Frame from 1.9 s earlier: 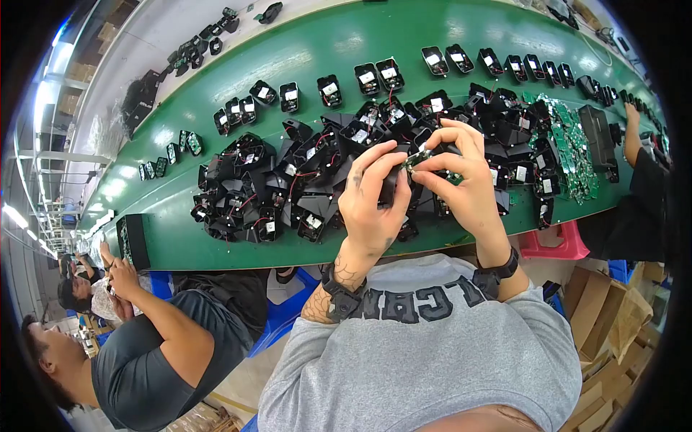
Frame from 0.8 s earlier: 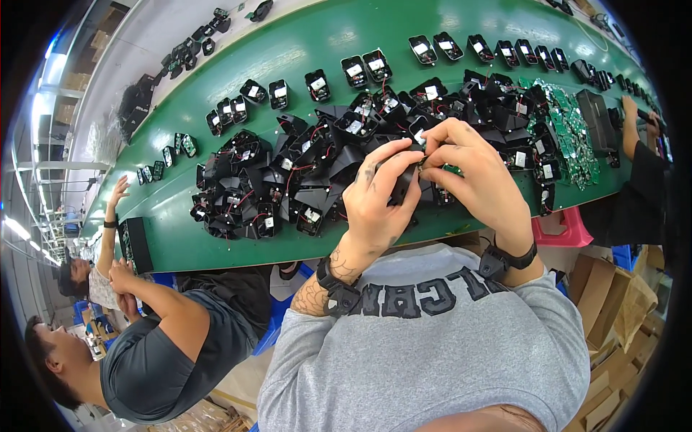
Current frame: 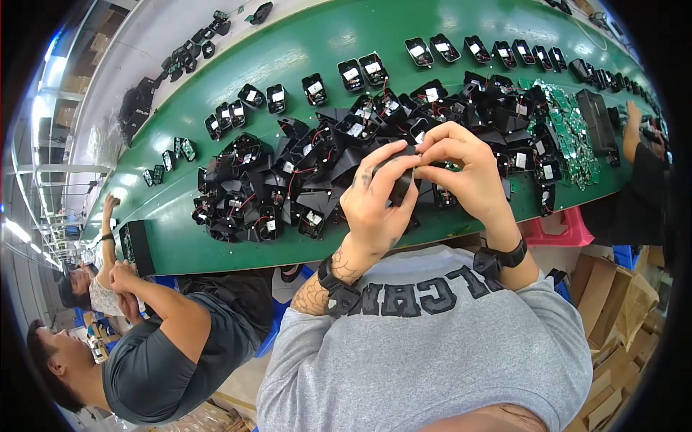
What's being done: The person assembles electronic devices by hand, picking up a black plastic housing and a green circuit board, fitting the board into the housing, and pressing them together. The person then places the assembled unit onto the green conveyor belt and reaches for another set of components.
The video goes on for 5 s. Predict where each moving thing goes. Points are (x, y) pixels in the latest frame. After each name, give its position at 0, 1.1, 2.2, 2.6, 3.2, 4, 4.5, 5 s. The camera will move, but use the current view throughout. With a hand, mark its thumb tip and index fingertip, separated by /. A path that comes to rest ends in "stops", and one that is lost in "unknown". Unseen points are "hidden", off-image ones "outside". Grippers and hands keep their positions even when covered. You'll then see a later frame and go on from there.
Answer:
black plastic housing: (400, 179) (371, 172) (396, 186) (393, 158) (403, 161) (428, 170) (394, 171) (193, 152)
green circuit board: (416, 164) (387, 168) (414, 171) (432, 159) (411, 167) (428, 171) (395, 171) (194, 150)
left hand: (408, 175)/(411, 156) (376, 169)/(366, 146) (405, 177)/(403, 159) (412, 180)/(381, 131) (406, 171)/(390, 125) (418, 197)/(414, 130) (389, 188)/(394, 134) (195, 156)/(190, 144)
right hand: (423, 177)/(428, 165) (552, 205)/(540, 210) (416, 180)/(417, 162) (439, 159)/(429, 154) (423, 167)/(430, 158) (428, 179)/(424, 140) (401, 176)/(391, 136) (586, 124)/(585, 123)

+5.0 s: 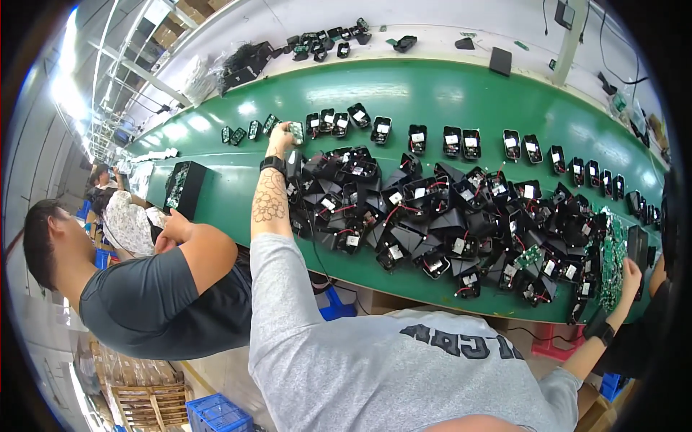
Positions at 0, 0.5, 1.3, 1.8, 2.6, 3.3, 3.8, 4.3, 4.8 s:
black plastic housing: (313, 124) (322, 124) (510, 203) (521, 213) (519, 221) (514, 238) (502, 227) (501, 230) (497, 237)
green circuit board: hidden hidden (514, 230) (505, 241) (506, 242) (512, 242) (500, 233) stops
left hand: (295, 139)/(294, 126) (325, 128)/(312, 118) (491, 212)/(483, 164) (503, 231)/(504, 181) (503, 240)/(506, 190) (501, 264)/(515, 213) (499, 245)/(491, 202) (503, 247)/(497, 209) (498, 242)/(497, 215)
right hand: (627, 259)/(627, 257) (620, 264)/(621, 265) (530, 240)/(530, 236) (521, 245)/(517, 248) (519, 245)/(517, 248) (518, 235)/(513, 238) (506, 265)/(515, 248) (510, 248)/(515, 240) (510, 241)/(511, 232)

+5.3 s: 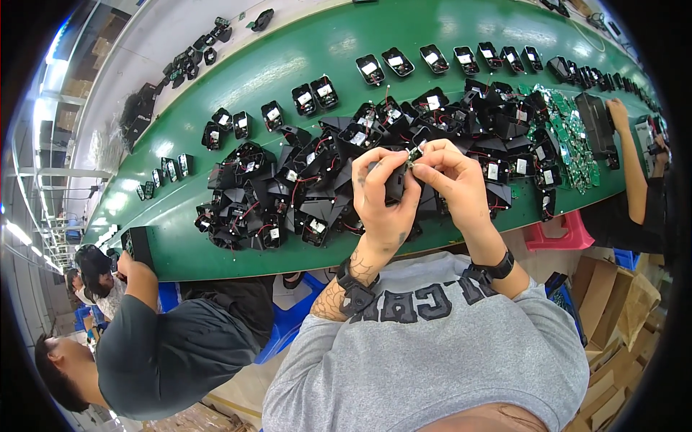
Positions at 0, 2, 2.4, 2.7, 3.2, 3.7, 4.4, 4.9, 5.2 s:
black plastic housing: (394, 181) (411, 179) (422, 185) (417, 177) (415, 182) (415, 183) (411, 160) (423, 150) (402, 187)
green circuit board: (414, 157) (414, 179) (424, 186) (419, 177) (417, 182) (417, 183) (412, 157) hidden hidden
left hand: (411, 172)/(400, 154) (425, 199)/(401, 131) (435, 205)/(416, 134) (431, 198)/(410, 131) (439, 210)/(409, 132) (440, 208)/(408, 135) (426, 184)/(383, 118) (421, 176)/(435, 133) (415, 200)/(402, 142)
right hand: (416, 173)/(418, 170) (420, 184)/(406, 152) (432, 186)/(415, 156) (424, 177)/(412, 150) (423, 178)/(414, 151) (423, 179)/(411, 154) (412, 174)/(417, 150) (451, 120)/(400, 122) (425, 129)/(386, 131)

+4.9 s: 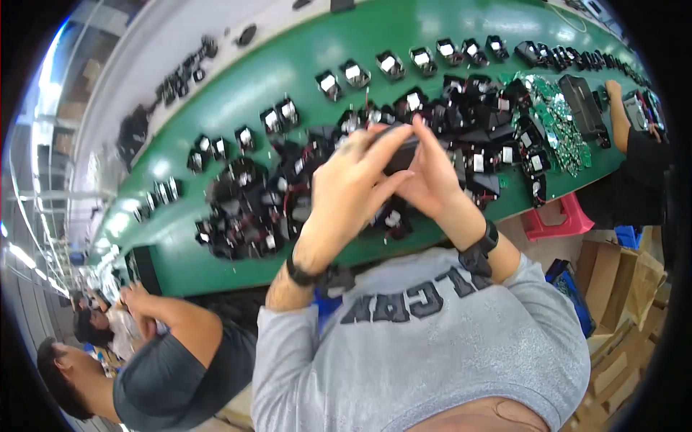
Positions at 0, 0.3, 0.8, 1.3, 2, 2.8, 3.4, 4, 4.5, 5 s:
black plastic housing: (396, 149) (364, 185) (353, 200) (271, 200) (184, 221) (191, 204) (202, 182) (349, 182) (368, 177) (366, 182)
green circuit board: hidden hidden hidden (280, 186) hidden hidden (228, 177) (376, 178) (388, 175) (393, 179)
left hand: (397, 175)/(403, 131) (380, 196)/(358, 143) (381, 202)/(350, 157) (285, 210)/(232, 158) (191, 217)/(180, 218) (196, 209)/(185, 201) (189, 192)/(187, 167) (334, 190)/(341, 146) (366, 194)/(364, 154) (386, 192)/(380, 177)
right hand: (421, 117)/(372, 125) (399, 129)/(360, 136) (395, 134)/(353, 138) (396, 140)/(358, 144) (568, 153)/(557, 140) (554, 149)/(541, 140) (407, 147)/(384, 135) (379, 158)/(364, 155) (393, 157)/(386, 134) (390, 163)/(386, 143)

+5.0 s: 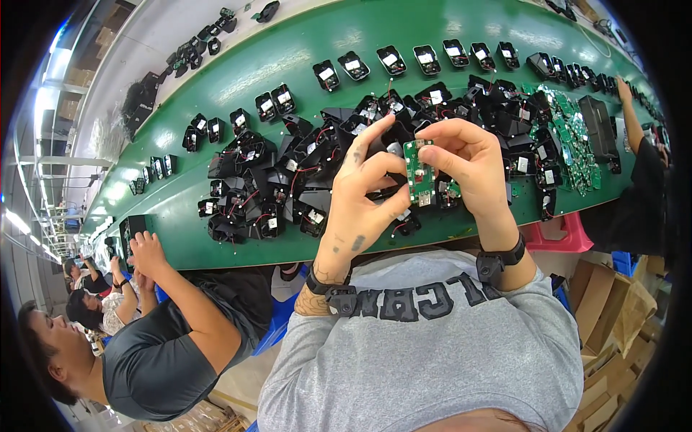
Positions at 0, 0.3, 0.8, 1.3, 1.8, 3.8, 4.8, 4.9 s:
black plastic housing: (391, 171) (395, 173) (409, 168) (411, 167) (411, 167) (182, 150) (166, 173) (166, 173)
green circuit board: (421, 173) (420, 178) (419, 170) (420, 167) (417, 167) (182, 148) (166, 172) (166, 172)
left hand: (410, 185)/(407, 168) (409, 186)/(406, 171) (411, 180)/(403, 132) (407, 203)/(403, 129) (422, 198)/(405, 128) (178, 159)/(170, 153) (174, 148)/(168, 145) (180, 142)/(173, 137)
right hand: (421, 155)/(420, 134) (430, 163)/(423, 139) (429, 158)/(425, 136) (431, 154)/(427, 134) (425, 159)/(424, 140) (577, 124)/(584, 126) (587, 135)/(588, 133) (587, 133)/(589, 132)

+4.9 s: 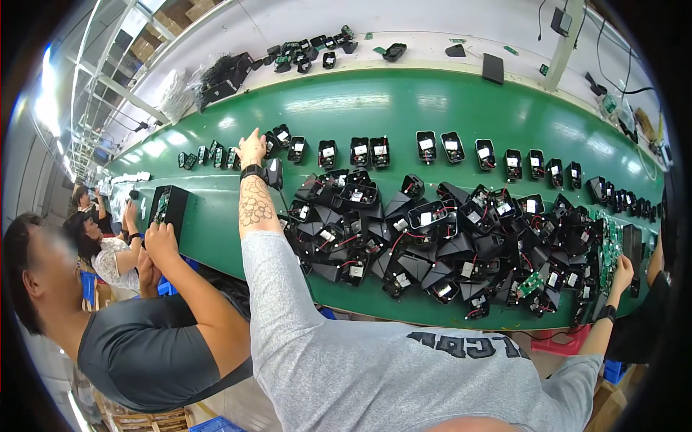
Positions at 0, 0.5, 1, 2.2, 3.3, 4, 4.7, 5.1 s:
black plastic housing: (270, 144) hidden hidden (531, 257) (529, 254) (531, 259) (514, 254) (521, 266)
green circuit board: hidden hidden (635, 244) (536, 295) (536, 289) (537, 294) (535, 276) (536, 280)
left hand: (265, 136)/(258, 128) (263, 139)/(265, 130) (270, 116)/(258, 110) (531, 264)/(522, 220) (528, 260)/(522, 221) (531, 269)/(528, 232) (527, 274)/(520, 229) (530, 287)/(530, 244)
right hand: (621, 258)/(622, 257) (609, 252)/(612, 251) (632, 247)/(631, 247) (547, 285)/(550, 273) (545, 276)/(542, 265) (539, 278)/(540, 267) (540, 288)/(541, 264) (543, 276)/(539, 268)

